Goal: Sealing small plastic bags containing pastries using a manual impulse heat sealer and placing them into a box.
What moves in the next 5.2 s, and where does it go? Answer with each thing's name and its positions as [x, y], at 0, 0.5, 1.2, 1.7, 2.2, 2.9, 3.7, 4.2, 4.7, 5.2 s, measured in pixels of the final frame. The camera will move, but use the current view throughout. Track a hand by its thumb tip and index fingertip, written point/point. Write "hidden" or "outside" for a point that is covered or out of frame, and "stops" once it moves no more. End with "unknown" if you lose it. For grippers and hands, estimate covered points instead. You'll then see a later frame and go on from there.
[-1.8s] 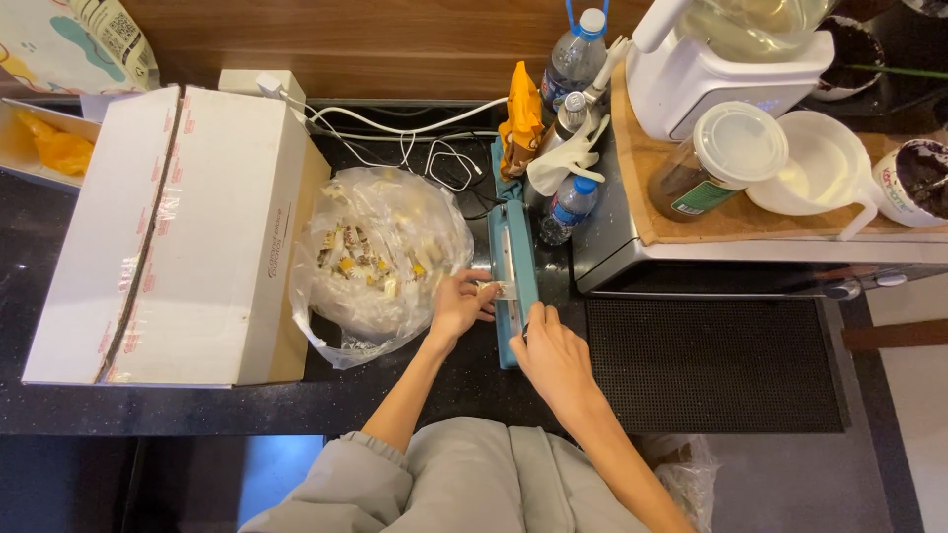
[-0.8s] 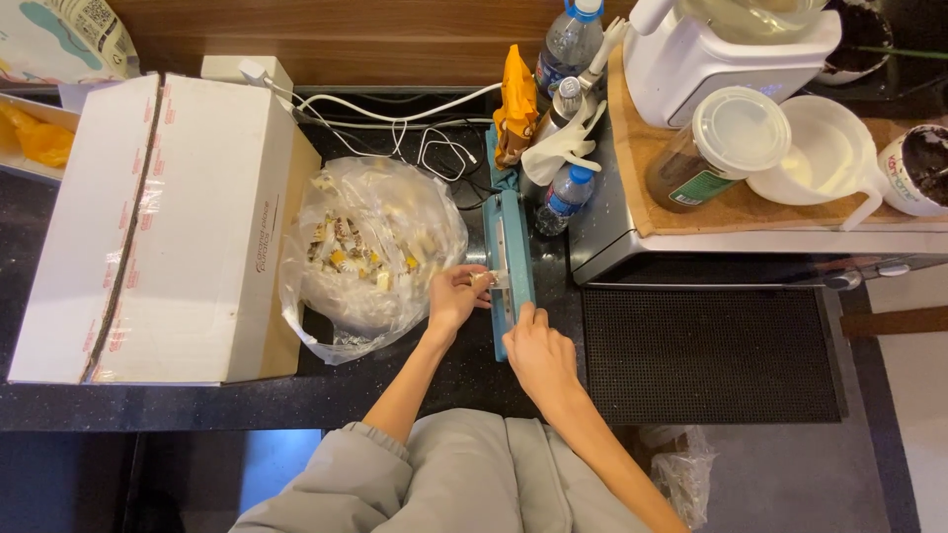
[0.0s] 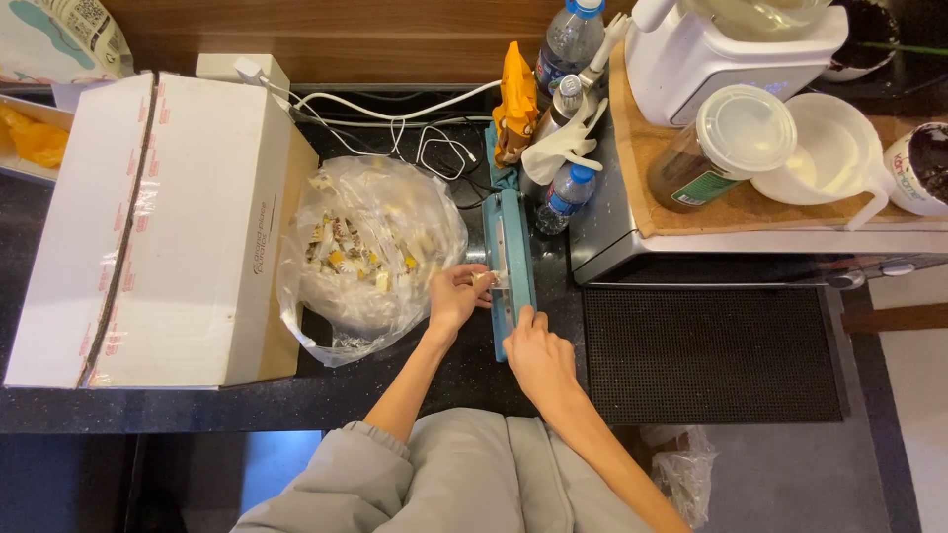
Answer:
small clear pastry packet: [492, 280] [492, 279] [494, 279] [490, 280] [488, 279] [466, 263] [685, 355] [795, 428] [749, 431] [626, 475]
left hand: [491, 278]/[485, 270] [492, 276]/[486, 270] [485, 260]/[473, 264] [497, 278]/[487, 266] [494, 277]/[491, 266] [465, 268]/[459, 248] [706, 361]/[700, 311] [834, 409]/[839, 393] [791, 445]/[812, 425] [737, 419]/[747, 410]
right hand: [518, 335]/[526, 326] [517, 338]/[527, 330] [518, 338]/[526, 331] [517, 336]/[526, 331] [516, 334]/[525, 327] [512, 308]/[532, 283] [698, 339]/[694, 329] [803, 408]/[810, 395] [776, 435]/[786, 432] [635, 478]/[637, 475]

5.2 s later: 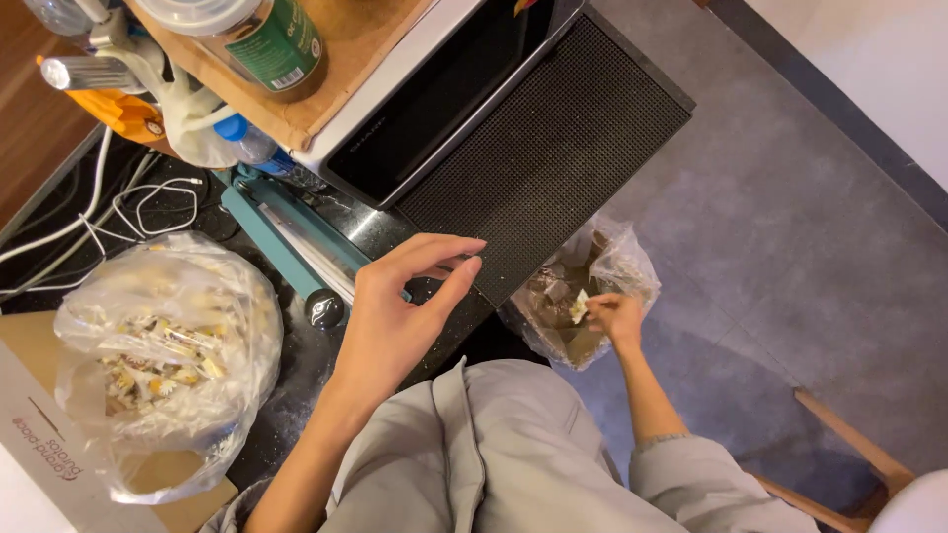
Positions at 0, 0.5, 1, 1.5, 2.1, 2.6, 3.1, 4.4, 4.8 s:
small clear packet with yellow pastry: hidden hidden hidden hidden [117, 418] [127, 393] [164, 376] [182, 413] [162, 393]
left hand: [475, 267]/[484, 248] [307, 288]/[313, 275] [152, 409]/[160, 397] [205, 374]/[172, 374] [132, 420]/[104, 406] [114, 406]/[107, 373] [141, 403]/[117, 367] [178, 415]/[173, 382] [117, 400]/[135, 390]
right hand: [586, 304]/[588, 299] [574, 194]/[571, 216] [229, 230]/[281, 274] [238, 235]/[272, 272] [197, 334]/[233, 357] [138, 394]/[75, 392] [203, 400]/[185, 382] [149, 393]/[123, 367] [211, 394]/[212, 386]

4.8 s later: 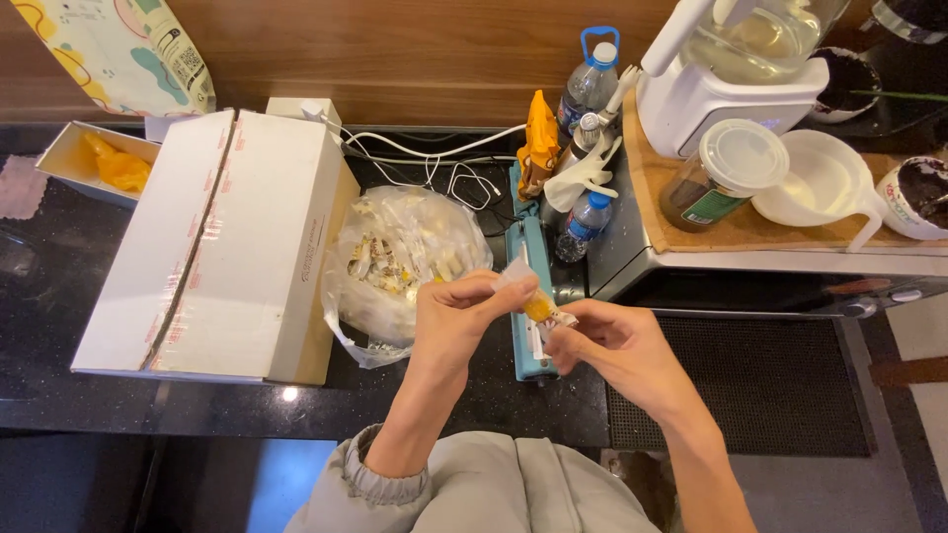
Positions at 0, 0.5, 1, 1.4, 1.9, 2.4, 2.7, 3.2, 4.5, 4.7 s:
left hand: [539, 289]/[533, 290] [533, 288]/[529, 297] [531, 285]/[526, 286] [526, 281]/[521, 291] [524, 279]/[515, 283] [520, 277]/[518, 294] [512, 274]/[512, 293] [532, 286]/[531, 293] [555, 305]/[554, 293] [554, 292]/[551, 276]
right hand: [552, 329]/[542, 323] [555, 353]/[545, 364] [563, 347]/[554, 346] [560, 340]/[549, 340] [537, 335]/[531, 359] [557, 334]/[545, 369] [549, 334]/[555, 376] [571, 326]/[544, 313] [562, 283]/[561, 285] [555, 268]/[552, 271]

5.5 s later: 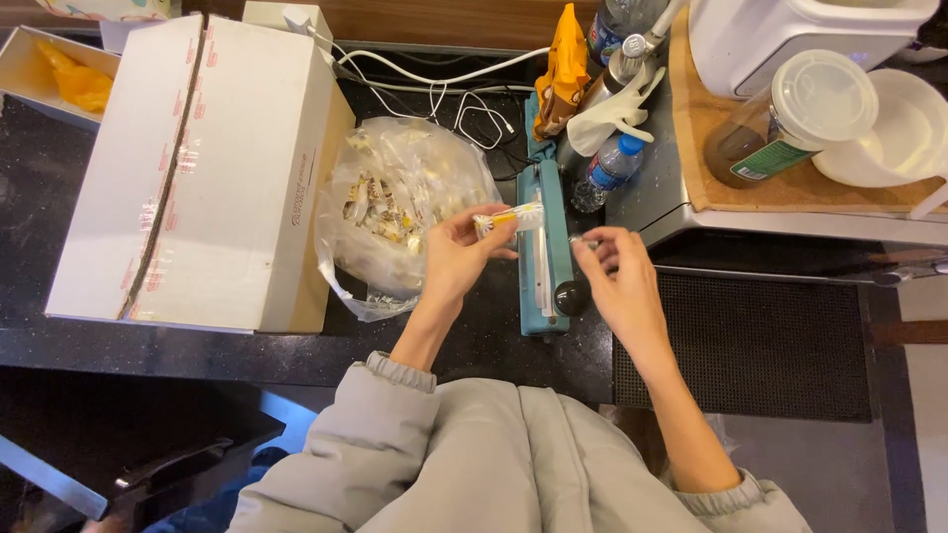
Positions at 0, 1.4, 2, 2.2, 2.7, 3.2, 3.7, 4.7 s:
small clear packet with yellow pastry: [507, 221] [519, 253] stops
left hand: [519, 226]/[506, 209] [531, 257]/[519, 245] [530, 255]/[519, 243] [530, 255]/[519, 243] [529, 255]/[518, 244] [530, 255]/[519, 244] [518, 227]/[504, 237] [527, 249]/[519, 242]
right hand: [578, 244]/[588, 240] [549, 301]/[559, 295] [547, 307]/[557, 299] [545, 308]/[556, 300] [543, 309]/[555, 303] [542, 312]/[554, 306] [543, 314]/[553, 308] [536, 306]/[550, 304]

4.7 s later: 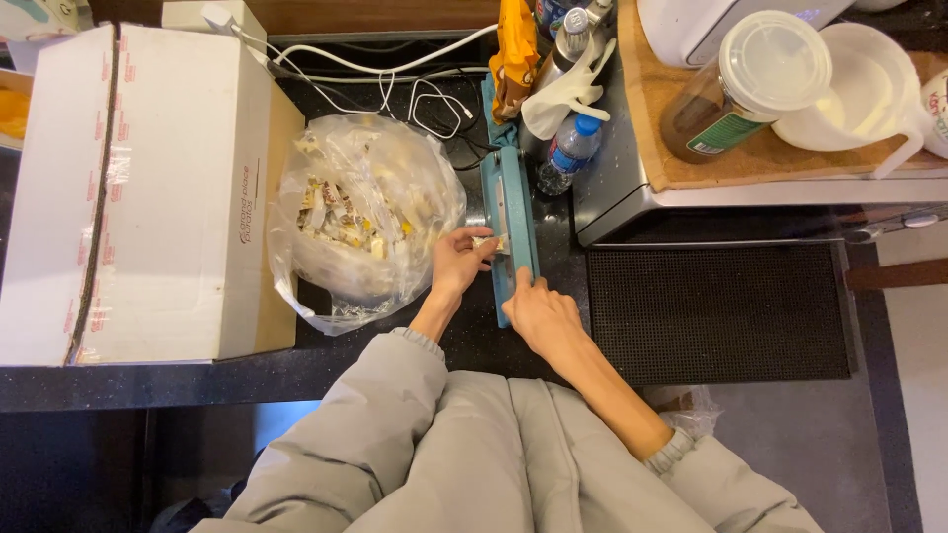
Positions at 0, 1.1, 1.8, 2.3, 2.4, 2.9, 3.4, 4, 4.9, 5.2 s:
small clear packet with yellow pastry: [490, 246] [596, 244] [754, 369] [695, 403] [668, 415] hidden hidden hidden hidden hidden
small clear packet with brown-speckled pastry: hidden hidden hidden hidden hidden hidden hidden hidden [443, 268] [521, 274]
left hand: [498, 241]/[489, 234] [591, 261]/[574, 230] [778, 344]/[782, 322] [727, 378]/[731, 356] [720, 374]/[722, 353] [675, 323]/[672, 336] [363, 229]/[367, 232] [393, 224]/[369, 207] [426, 258]/[446, 246] [496, 249]/[493, 214]
right hand: [512, 298]/[527, 294] [609, 253]/[613, 233] [777, 346]/[775, 336] [702, 409]/[706, 408] [668, 423]/[671, 421] [760, 359]/[738, 374] [619, 214]/[610, 254] [585, 230]/[578, 269] [467, 272]/[438, 241] [529, 258]/[505, 239]

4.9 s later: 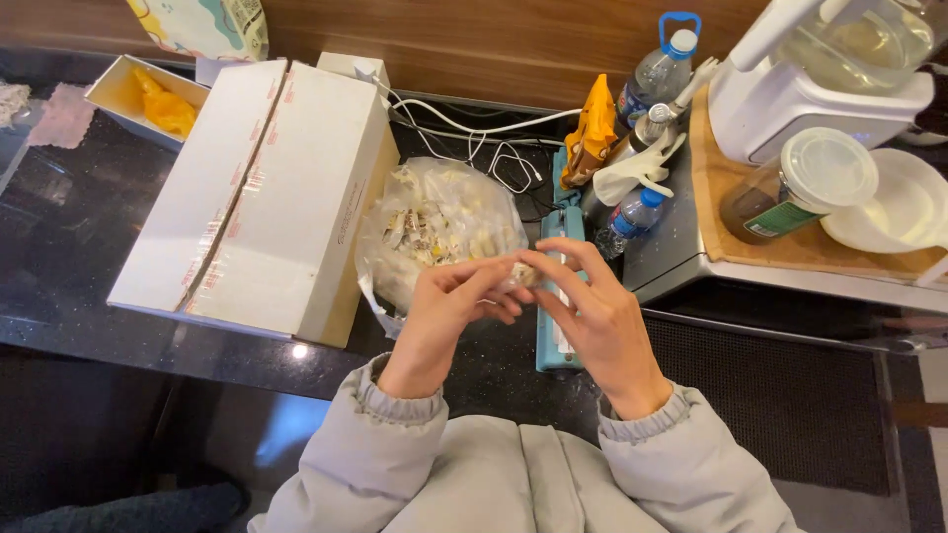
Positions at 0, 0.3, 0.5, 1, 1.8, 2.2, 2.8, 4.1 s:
small clear packet with brown-speckled pastry: [521, 275] [585, 295] [598, 304] [603, 315] [603, 343] [600, 338] [594, 334] [606, 323]
left hand: [512, 262]/[525, 260] [574, 263]/[572, 238] [608, 292]/[614, 268] [626, 298]/[620, 279] [622, 331]/[612, 309] [615, 317]/[609, 301] [615, 311]/[621, 298] [615, 322]/[613, 306]
right hand: [539, 284]/[524, 251] [595, 281]/[576, 263] [605, 301]/[574, 283] [609, 305]/[614, 281] [621, 311]/[619, 307] [614, 314]/[612, 303] [607, 326]/[606, 310] [614, 307]/[614, 304]

